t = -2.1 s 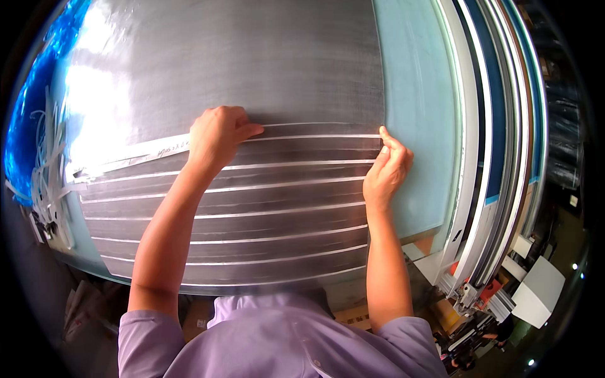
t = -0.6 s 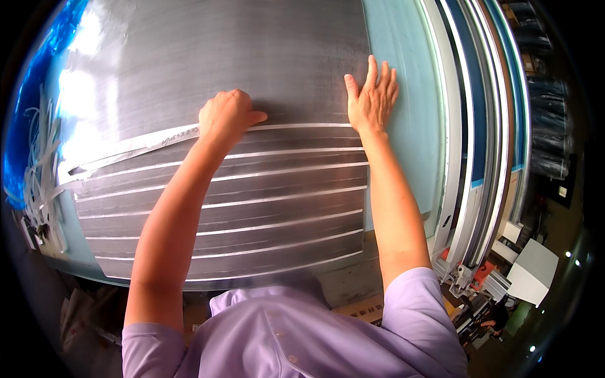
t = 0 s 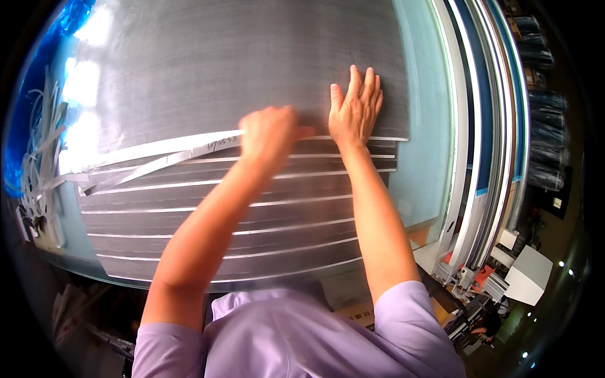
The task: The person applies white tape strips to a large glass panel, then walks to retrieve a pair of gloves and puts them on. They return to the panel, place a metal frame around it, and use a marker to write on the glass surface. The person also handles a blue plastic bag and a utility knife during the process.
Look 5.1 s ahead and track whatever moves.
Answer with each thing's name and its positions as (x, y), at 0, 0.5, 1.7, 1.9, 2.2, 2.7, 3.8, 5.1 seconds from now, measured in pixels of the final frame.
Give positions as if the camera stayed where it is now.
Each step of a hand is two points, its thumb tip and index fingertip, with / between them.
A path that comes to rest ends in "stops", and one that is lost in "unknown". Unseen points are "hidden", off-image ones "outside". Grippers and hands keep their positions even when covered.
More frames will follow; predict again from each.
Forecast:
large dark gray sheet: (251, 64) (228, 68) (195, 69) (180, 67) (168, 66) (161, 69) (183, 50) (164, 62)
left hand: (308, 130)/(282, 129) (179, 137)/(166, 148) (190, 137)/(175, 147) (166, 144)/(152, 156) (93, 156)/(88, 163) (95, 155)/(90, 161) (173, 104)/(153, 71) (97, 155)/(93, 159)
right hand: (333, 86)/(358, 67) (337, 87)/(361, 70) (195, 99)/(210, 65) (203, 93)/(219, 60) (204, 94)/(222, 63) (208, 93)/(224, 64) (212, 90)/(228, 64) unknown

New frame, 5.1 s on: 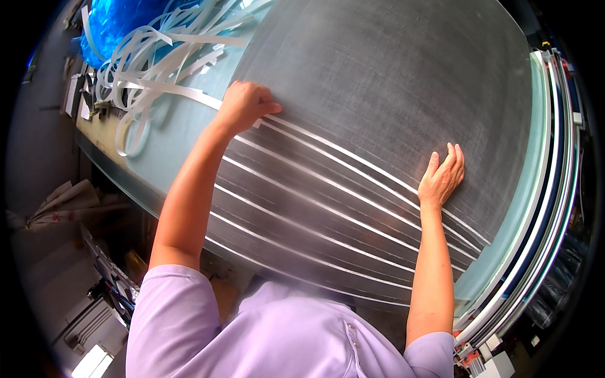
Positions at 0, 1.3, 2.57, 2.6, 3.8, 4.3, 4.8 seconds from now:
left hand: (276, 108)/(265, 108) (324, 82)/(315, 47) (366, 107)/(366, 69) (363, 104)/(362, 67) (309, 76)/(299, 44) (306, 74)/(300, 44) (295, 71)/(294, 43)

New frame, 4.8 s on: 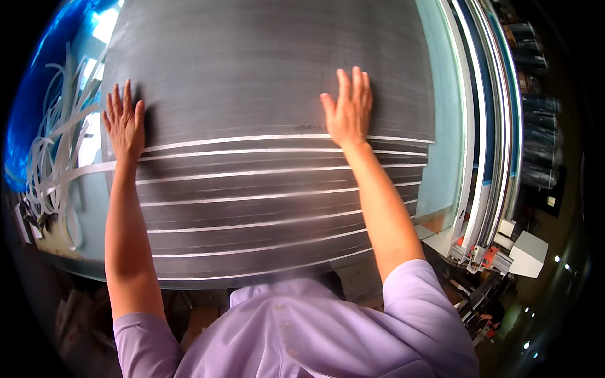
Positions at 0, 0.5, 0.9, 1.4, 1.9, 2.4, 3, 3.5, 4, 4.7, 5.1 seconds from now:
bunch of white paper strips: (57, 146) (57, 146) (57, 146) (57, 146) (57, 146) (57, 146) (57, 146) (57, 146) (64, 153) (99, 155) (109, 168)
right hand: (321, 94)/(342, 70) (414, 111)/(429, 98) (414, 106)/(429, 98) (423, 108)/(433, 98) unknown

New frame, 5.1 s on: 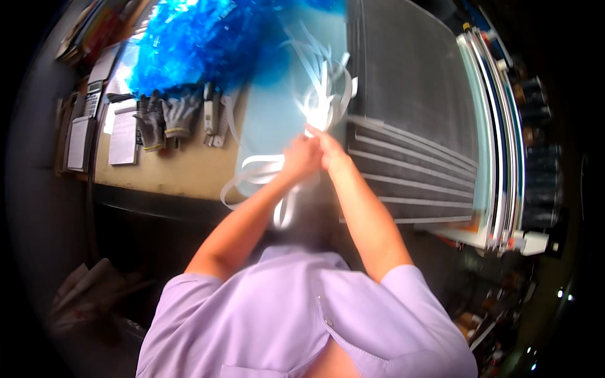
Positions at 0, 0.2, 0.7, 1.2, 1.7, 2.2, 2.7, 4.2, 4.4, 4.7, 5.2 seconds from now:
bunch of white paper strips: (312, 128) (344, 134) (374, 180) (457, 294) (444, 274) (441, 320) (402, 352) (508, 248) (520, 216) (522, 198) (523, 184)
loose white paper strip: hidden (316, 58) (316, 58) (352, 87) (475, 275) hidden hidden hidden hidden hidden hidden
left hand: (321, 154)/(318, 145) (333, 162)/(334, 149) (383, 200)/(384, 199) (341, 121)/(340, 115) (452, 271)/(454, 272) (455, 302)/(460, 300) (470, 277)/(469, 275) (495, 194)/(494, 194) (490, 190)/(488, 190) (500, 162)/(499, 162) (514, 138)/(513, 137)
right hand: (305, 127)/(299, 137) (340, 134)/(337, 137) (383, 199)/(377, 189) (474, 307)/(468, 302) (455, 282)/(452, 277) (448, 333)/(447, 330) (418, 361)/(413, 364) (510, 240)/(508, 243) (522, 212)/(523, 213) (523, 200)/(523, 202) (524, 178)/(524, 181)

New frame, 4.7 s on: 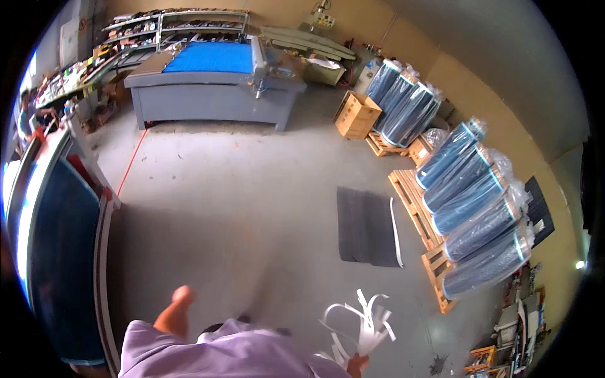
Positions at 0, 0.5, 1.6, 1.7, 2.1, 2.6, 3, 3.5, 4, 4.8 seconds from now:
bunch of white paper strips: (361, 333) (376, 280) (378, 148) (371, 135) (356, 107) (347, 84) (301, 48) (287, 54) (289, 58) hidden
left hand: (188, 299)/(187, 299) (267, 207)/(265, 208) (315, 103)/(313, 105) (307, 100)/(306, 102) (305, 75)/(305, 76) (289, 60)/(287, 59) (283, 60)/(277, 57) (284, 59)/(278, 56) (285, 58)/(279, 55) (302, 65)/(298, 64)
right hand: (357, 344)/(366, 345) (368, 273)/(373, 278) (372, 144)/(377, 147) (370, 131)/(375, 134) (359, 110)/(362, 113) (340, 85)/(341, 86) (300, 44)/(299, 46) (294, 56)/(294, 58) (295, 59)/(292, 55) (319, 78)/(320, 77)

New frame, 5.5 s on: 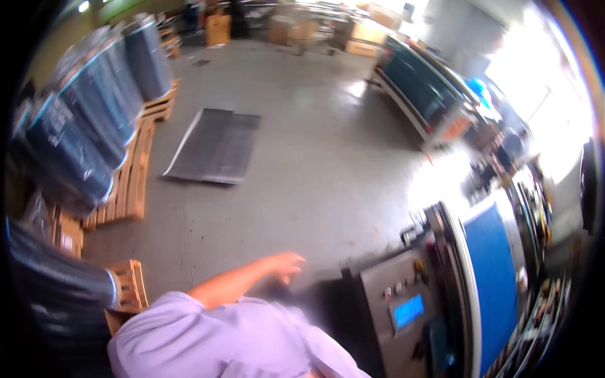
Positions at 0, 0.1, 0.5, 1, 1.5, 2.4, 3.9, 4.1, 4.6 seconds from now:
left hand: (293, 269)/(297, 259) (267, 235)/(267, 228) (174, 268)/(171, 272) (254, 87)/(254, 88) (243, 88)/(241, 91) (308, 44)/(306, 45) (367, 39)/(367, 39) (389, 42)/(389, 42) (420, 52)/(421, 53)
right hand: (331, 343)/(332, 344) (332, 311)/(333, 314) (323, 174)/(324, 178) (340, 158)/(340, 164) (321, 83)/(322, 84) (351, 61)/(351, 63) (399, 50)/(399, 51) (405, 49)/(405, 50) (426, 55)/(426, 56)

